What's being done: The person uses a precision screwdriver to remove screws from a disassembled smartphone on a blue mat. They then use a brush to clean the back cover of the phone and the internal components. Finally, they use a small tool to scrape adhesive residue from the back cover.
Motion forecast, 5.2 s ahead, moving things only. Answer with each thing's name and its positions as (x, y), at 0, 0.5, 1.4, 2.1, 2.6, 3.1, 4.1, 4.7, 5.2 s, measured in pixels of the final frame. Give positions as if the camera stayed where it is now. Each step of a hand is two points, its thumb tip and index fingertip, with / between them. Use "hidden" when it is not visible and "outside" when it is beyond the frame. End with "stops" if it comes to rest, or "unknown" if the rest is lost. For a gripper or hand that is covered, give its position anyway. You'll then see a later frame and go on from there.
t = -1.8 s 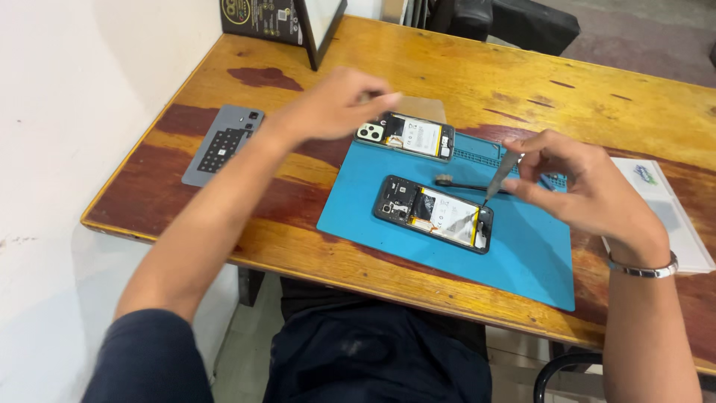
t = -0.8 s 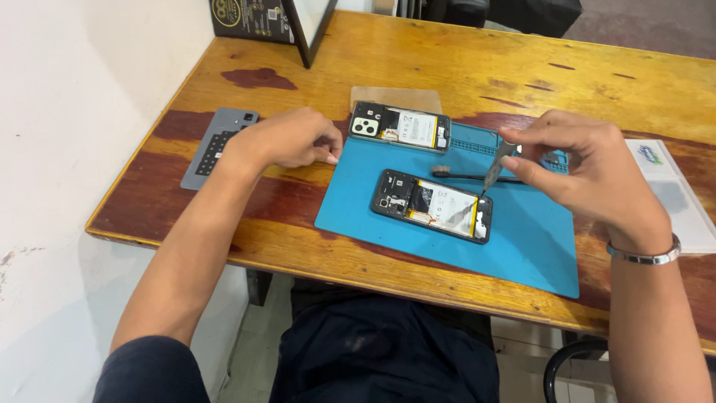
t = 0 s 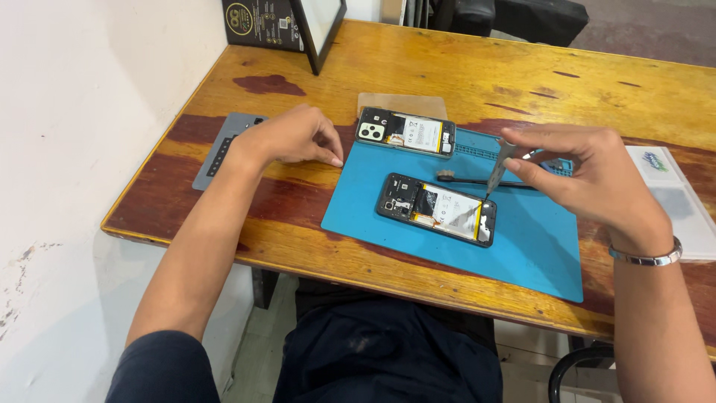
gray precision screwdriver: (499, 169) (499, 173) (492, 170) (489, 174) (486, 163) (505, 148) (543, 124) (537, 127) (533, 128)
left hand: (338, 165)/(340, 159) (335, 152)/(336, 148) (344, 165)/(344, 160) (333, 162)/(336, 161) (388, 142)/(383, 155) (484, 142)/(482, 157) (469, 137)/(470, 152) stops
right hand: (512, 168)/(507, 135) (513, 167)/(507, 145) (503, 175)/(494, 137) (499, 180)/(489, 139) (486, 189)/(476, 132) (502, 159)/(511, 108) (527, 131)/(594, 103) (525, 133)/(586, 108) (520, 136)/(579, 108)

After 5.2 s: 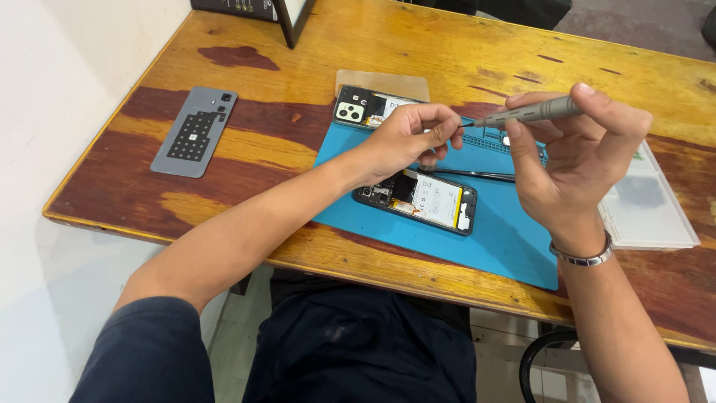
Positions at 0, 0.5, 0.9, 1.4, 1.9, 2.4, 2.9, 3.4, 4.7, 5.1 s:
gray precision screwdriver: (524, 113) (496, 139) (480, 151) (483, 155) (485, 150) (487, 150) (490, 150) (494, 151) (491, 149) (488, 146)
left hand: (456, 123)/(459, 138) (468, 193)/(475, 187) (462, 205)/(472, 188) (461, 206)/(472, 190) (461, 168)/(473, 147) (315, 155)/(318, 146) (317, 148)/(317, 145) (318, 156)/(323, 150) (347, 117)/(333, 134) (432, 140)/(424, 155)
right hand: (509, 122)/(575, 93) (489, 148)/(496, 100) (478, 165)/(471, 124) (480, 168)/(482, 134) (476, 165)/(493, 130) (481, 161)/(488, 126) (489, 163)/(497, 131) (486, 165)/(497, 126) (485, 163)/(487, 116) (479, 159)/(481, 111)

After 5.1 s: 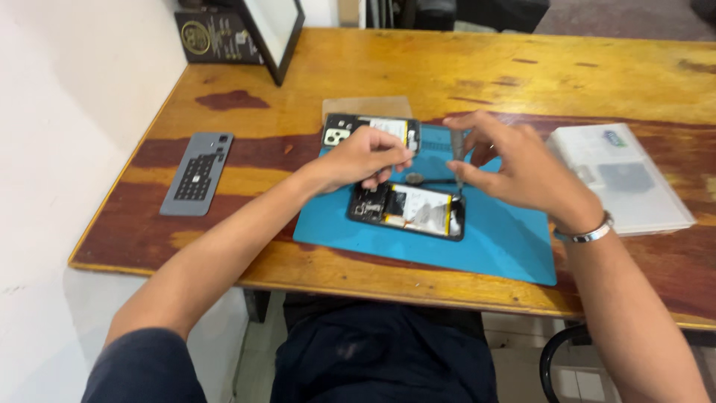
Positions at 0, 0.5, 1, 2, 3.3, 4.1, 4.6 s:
gray precision screwdriver: (459, 154) (458, 139) (476, 121) (478, 123) (467, 130) (457, 134) (454, 135)
left hand: (409, 155)/(405, 170) (411, 149)/(416, 153) (405, 135)/(412, 151) (405, 136)/(406, 156) (405, 126)/(402, 145) (407, 125)/(402, 150) (408, 125)/(406, 150)
right hand: (452, 168)/(447, 124) (454, 147)/(462, 103) (471, 127)/(508, 95) (476, 129)/(513, 97) (467, 132)/(505, 105) (457, 141)/(494, 119) (455, 143)/(491, 122)

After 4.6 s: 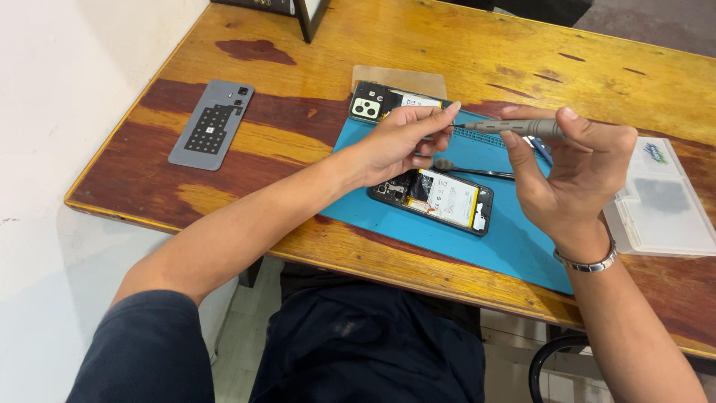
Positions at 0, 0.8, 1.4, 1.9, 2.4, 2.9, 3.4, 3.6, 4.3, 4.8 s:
gray precision screwdriver: (512, 127) (519, 121) (516, 126) (523, 119) (526, 120) (537, 116) (539, 114) (529, 119) (525, 121) (523, 120)
left hand: (453, 107)/(444, 135) (463, 129)/(458, 150) (464, 167)/(462, 166) (461, 193)/(467, 186) (473, 199)/(476, 194) (455, 131)/(451, 144) (447, 106)/(444, 132) (449, 106)/(448, 131) (451, 105)/(441, 131) (454, 111)/(452, 137)
right hand: (509, 135)/(563, 118) (516, 127)/(564, 100) (512, 130)/(548, 100) (516, 121)/(552, 95) (519, 121)/(554, 91) (532, 118)/(584, 95) (533, 113)/(590, 93) (524, 123)/(579, 98) (517, 125)/(570, 100) (517, 125)/(571, 97)

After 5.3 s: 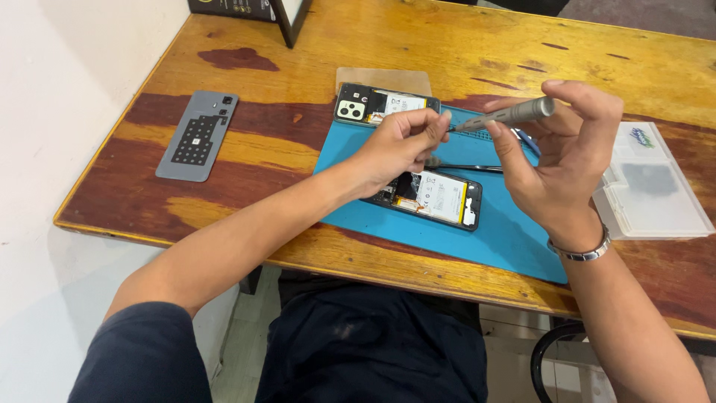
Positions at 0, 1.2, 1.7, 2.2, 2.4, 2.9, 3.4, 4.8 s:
gray precision screwdriver: (503, 116) (505, 115) (502, 117) (512, 112) (510, 116) (513, 114) (514, 120) (493, 189)
left hand: (449, 117)/(444, 144) (444, 112)/(444, 139) (451, 121)/(449, 145) (444, 119)/(444, 144) (445, 121)/(443, 148) (446, 127)/(443, 152) (458, 149)/(457, 168) (480, 200)/(484, 174)
right hand: (497, 122)/(551, 88) (503, 118)/(556, 96) (499, 122)/(547, 99) (510, 115)/(567, 95) (508, 120)/(561, 95) (511, 120)/(562, 88) (508, 125)/(548, 82) (494, 195)/(515, 163)

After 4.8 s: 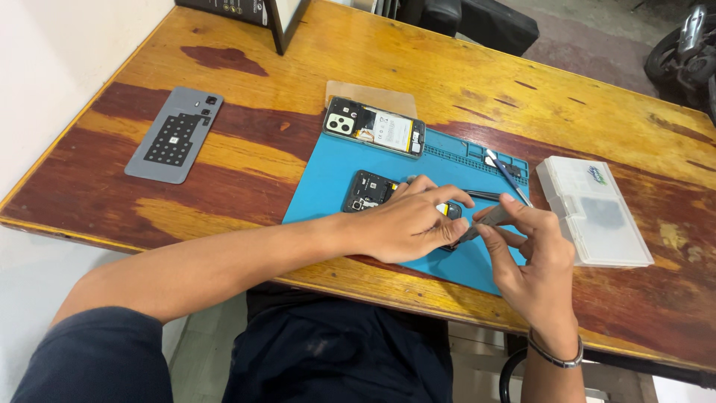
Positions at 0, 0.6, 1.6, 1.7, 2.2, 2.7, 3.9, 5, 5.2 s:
gray precision screwdriver: (482, 222) (488, 222) (476, 237) (471, 235) (476, 133) (456, 163) (461, 170) stops
phone back cover: (174, 134) (174, 134) (174, 134) (174, 134) (174, 134) (185, 142) (430, 206) (415, 223) (412, 222)
left hand: (469, 231)/(469, 204) (430, 138)/(438, 153) (366, 48)/(377, 81) (369, 72)/(366, 96) (356, 123)/(352, 106) (229, 125)/(184, 87) (376, 186)/(369, 179) (357, 243)/(377, 179) (354, 241)/(374, 178)
right hand: (482, 227)/(505, 199) (491, 235)/(512, 202) (462, 267)/(485, 210) (458, 262)/(479, 204) (483, 153)/(486, 103) (461, 173)/(454, 147) (437, 236)/(429, 172) (423, 264)/(428, 207) (425, 267)/(425, 206)

